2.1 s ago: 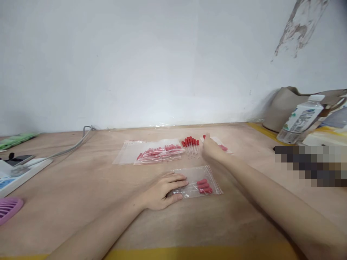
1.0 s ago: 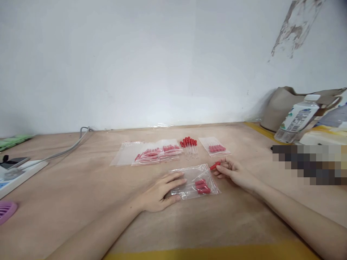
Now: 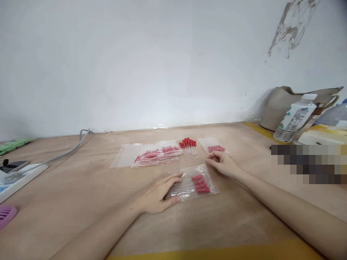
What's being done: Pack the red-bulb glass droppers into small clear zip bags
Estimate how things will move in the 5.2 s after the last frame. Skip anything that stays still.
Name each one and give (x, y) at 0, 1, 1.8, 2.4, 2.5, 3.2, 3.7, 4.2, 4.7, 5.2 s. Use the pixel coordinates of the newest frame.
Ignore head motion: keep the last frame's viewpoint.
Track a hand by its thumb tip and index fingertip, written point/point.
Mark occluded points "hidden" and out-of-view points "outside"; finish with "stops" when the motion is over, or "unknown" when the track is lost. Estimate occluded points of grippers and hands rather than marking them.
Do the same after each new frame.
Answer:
small clear zip bag: (193, 183) (192, 184) (193, 184) (194, 184) (194, 184) (194, 185) (213, 147) (205, 148) (204, 145) (204, 145)
small clear zip bag: (123, 155) (123, 155) (123, 155) (123, 155) (123, 155) (123, 155) (123, 155) (126, 153) (127, 152) (160, 155)
red-bulb glass dropper: hidden (218, 154) (212, 164) (197, 176) (194, 176) (190, 178) hidden hidden hidden hidden
right hand: (206, 160)/(206, 161) (216, 150)/(221, 139) (217, 160)/(220, 158) (207, 173)/(204, 172) (204, 172)/(203, 172) (201, 177)/(202, 177) (220, 143)/(218, 142) (209, 146)/(215, 155) (196, 145)/(198, 147) (198, 146)/(203, 146)

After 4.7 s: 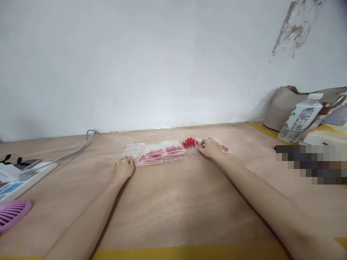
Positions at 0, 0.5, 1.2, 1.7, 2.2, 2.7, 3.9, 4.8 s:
small clear zip bag: (132, 152) (164, 154) (191, 180) (191, 179) (194, 177) stops
red-bulb glass dropper: (200, 147) (202, 146) (201, 146) (207, 135) (220, 158) (210, 174) (205, 180) (201, 181)
left hand: (132, 159)/(134, 159) (155, 165)/(162, 159) (181, 202)/(187, 185) (181, 202)/(188, 185) (182, 191)/(190, 178) stops
right hand: (199, 145)/(201, 147) (201, 146)/(206, 146) (197, 142)/(203, 144) (205, 132)/(205, 139) (215, 160)/(224, 147) (220, 172)/(221, 168) (213, 182)/(215, 180) (208, 171)/(215, 174)

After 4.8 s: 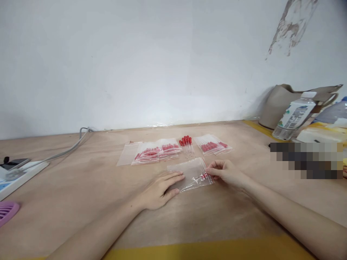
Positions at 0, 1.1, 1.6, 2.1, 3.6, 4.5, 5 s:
red-bulb glass dropper: (197, 179) (195, 180) (193, 185) stops
red-bulb glass dropper: hidden hidden hidden hidden (207, 139) (206, 174) (195, 179)
right hand: (204, 169)/(211, 172) (207, 176)/(206, 165) (205, 171)/(204, 170) (203, 172)/(208, 175) (205, 134)/(204, 138) (215, 173)/(213, 171) (207, 178)/(204, 176)

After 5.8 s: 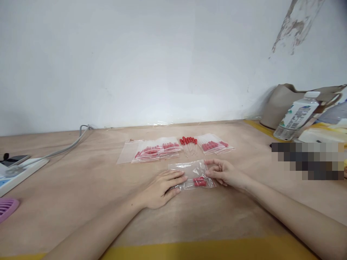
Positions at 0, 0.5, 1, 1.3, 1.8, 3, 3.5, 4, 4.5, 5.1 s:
red-bulb glass dropper: hidden hidden hidden (209, 147) (213, 162) (191, 173) (190, 176) stops
red-bulb glass dropper: hidden hidden hidden (196, 145) (196, 145) (196, 145) (196, 145) (200, 143) (219, 158) (214, 159)
right hand: (206, 171)/(203, 165) (204, 152)/(205, 151) unknown

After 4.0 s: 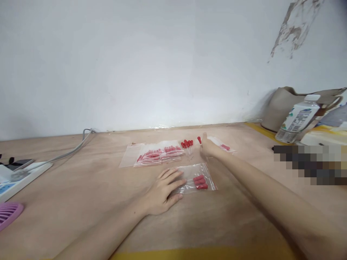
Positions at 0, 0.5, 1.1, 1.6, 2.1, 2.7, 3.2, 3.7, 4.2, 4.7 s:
red-bulb glass dropper: (202, 146) (221, 161) (216, 162) (208, 172) (195, 173) (191, 176) stops
red-bulb glass dropper: hidden hidden hidden hidden hidden hidden hidden (218, 157) (205, 167) (195, 171)
right hand: (199, 147)/(202, 135) (221, 157)/(225, 149) (216, 160)/(221, 154) (216, 173)/(211, 169) (205, 171)/(203, 172) (199, 147)/(198, 146) unknown

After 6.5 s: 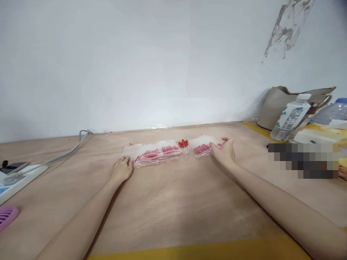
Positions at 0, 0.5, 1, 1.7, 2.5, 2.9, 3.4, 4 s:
small clear zip bag: (128, 152) (123, 141) (187, 188) (188, 185) stops
red-bulb glass dropper: hidden (190, 146) (193, 142) (210, 161) (210, 162) (204, 177) (204, 181) (202, 179)
left hand: (131, 160)/(132, 160) (114, 151)/(116, 147) (173, 195)/(182, 184) (184, 205)/(191, 190) (184, 205)/(190, 189) (182, 197)/(189, 179) stops
right hand: (210, 143)/(219, 140) (188, 145)/(189, 145) (190, 143)/(193, 138) (208, 161)/(213, 146) (208, 160)/(214, 151) (213, 176)/(213, 173) (214, 183)/(212, 180) (208, 181)/(209, 176)

